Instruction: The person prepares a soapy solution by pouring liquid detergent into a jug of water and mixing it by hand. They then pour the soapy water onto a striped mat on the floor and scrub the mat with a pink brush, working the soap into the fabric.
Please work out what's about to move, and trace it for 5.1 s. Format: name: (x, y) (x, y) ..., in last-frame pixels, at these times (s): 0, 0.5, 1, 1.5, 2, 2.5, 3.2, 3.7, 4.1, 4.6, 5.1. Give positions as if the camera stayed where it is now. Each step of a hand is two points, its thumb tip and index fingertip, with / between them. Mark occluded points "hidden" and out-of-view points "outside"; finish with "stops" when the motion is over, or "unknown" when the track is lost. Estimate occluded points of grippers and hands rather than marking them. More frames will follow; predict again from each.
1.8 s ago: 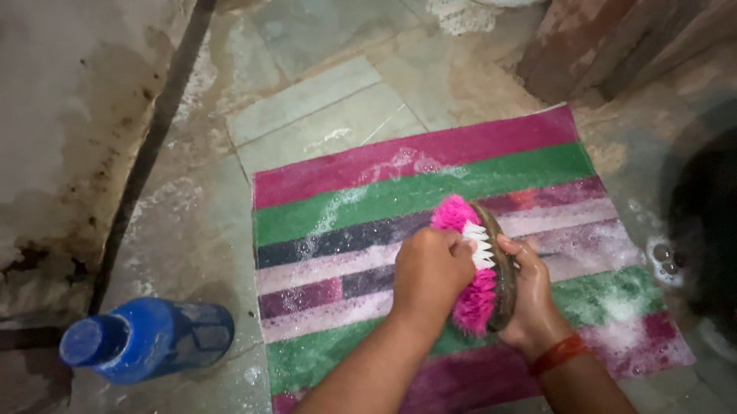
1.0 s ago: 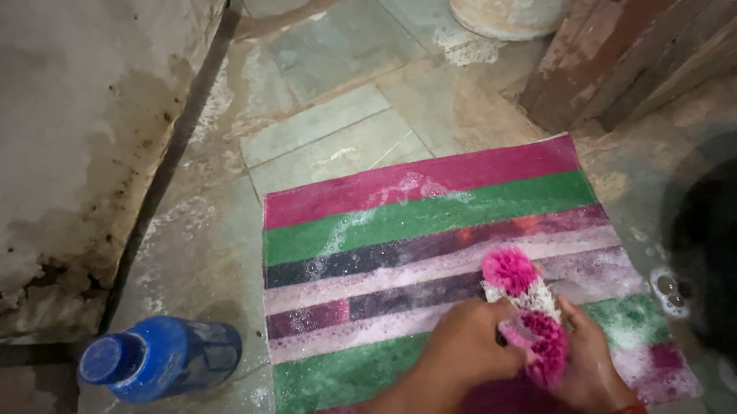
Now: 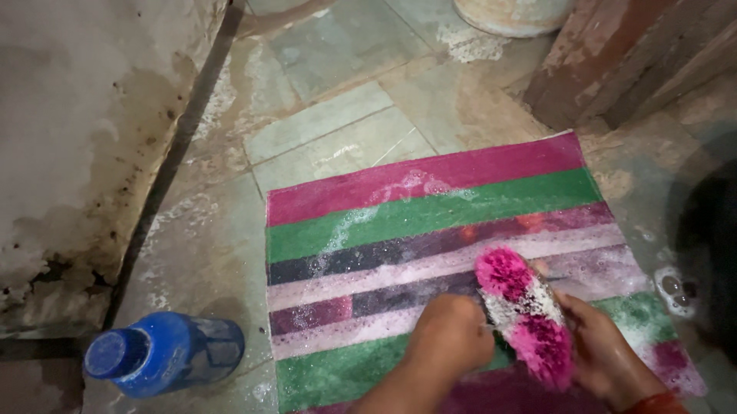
left hand: (483, 334)/(478, 331) (467, 313)/(464, 314) (365, 262)/(366, 263) (437, 283)/(438, 288) (460, 293)/(459, 296) (539, 316)/(535, 312) (521, 261)/(522, 263) (496, 237)/(496, 236) (454, 225)/(457, 245) (428, 244)/(432, 253) (269, 374)/(276, 368)
right hand: (562, 293)/(530, 297) (556, 294)/(531, 302) (581, 267)/(575, 258) (516, 318)/(516, 292) (526, 298)/(531, 298) (533, 296)/(535, 313) (533, 286)/(523, 297) (485, 222)/(481, 236) (454, 247)/(447, 225) (430, 247)/(432, 253) (276, 374)/(272, 377)

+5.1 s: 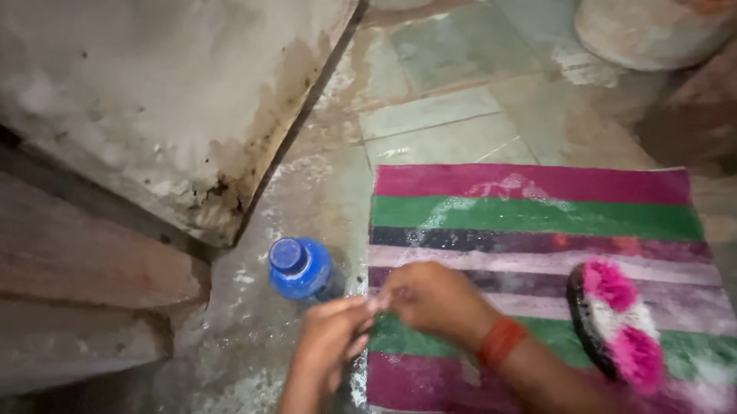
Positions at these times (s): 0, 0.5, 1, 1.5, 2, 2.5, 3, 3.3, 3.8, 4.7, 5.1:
pink and white scrub brush: (615, 327) (615, 327) (615, 327) (615, 327) (615, 327) (615, 327) (615, 327) (615, 327) (615, 327) (530, 264) (424, 300)
left hand: (371, 307)/(372, 306) (274, 380)/(253, 339) (257, 369)/(262, 344) (260, 323)/(259, 343) (437, 312)/(428, 305) (540, 241)/(528, 234) (538, 309)/(523, 303) (544, 323)/(533, 323) (538, 319)/(530, 318) (534, 275)/(528, 293) (386, 241)/(394, 250)
right hand: (391, 302)/(385, 305) (321, 365)/(302, 333) (303, 365)/(284, 331) (314, 366)/(304, 343) (462, 289)/(459, 278) (648, 283)/(647, 270) (626, 312)/(637, 310) (641, 334)/(646, 326) (664, 328)/(668, 339) (545, 245)/(520, 253) (437, 336)/(425, 273)

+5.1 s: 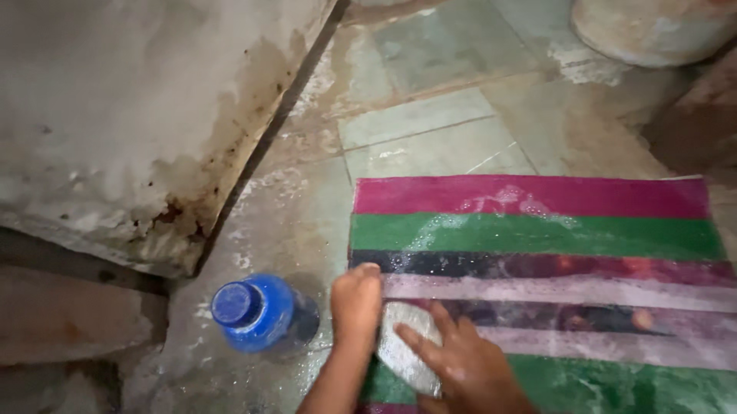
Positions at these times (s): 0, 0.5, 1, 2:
pink and white scrub brush: (412, 345) (408, 288) (596, 238) (515, 298)
left hand: (370, 270)/(380, 280) (373, 251)/(359, 243) (426, 305)/(404, 268) (434, 300)/(406, 270)
right hand: (429, 382)/(414, 309) (391, 325)/(391, 268) (561, 262)/(605, 246) (500, 341)/(517, 268)

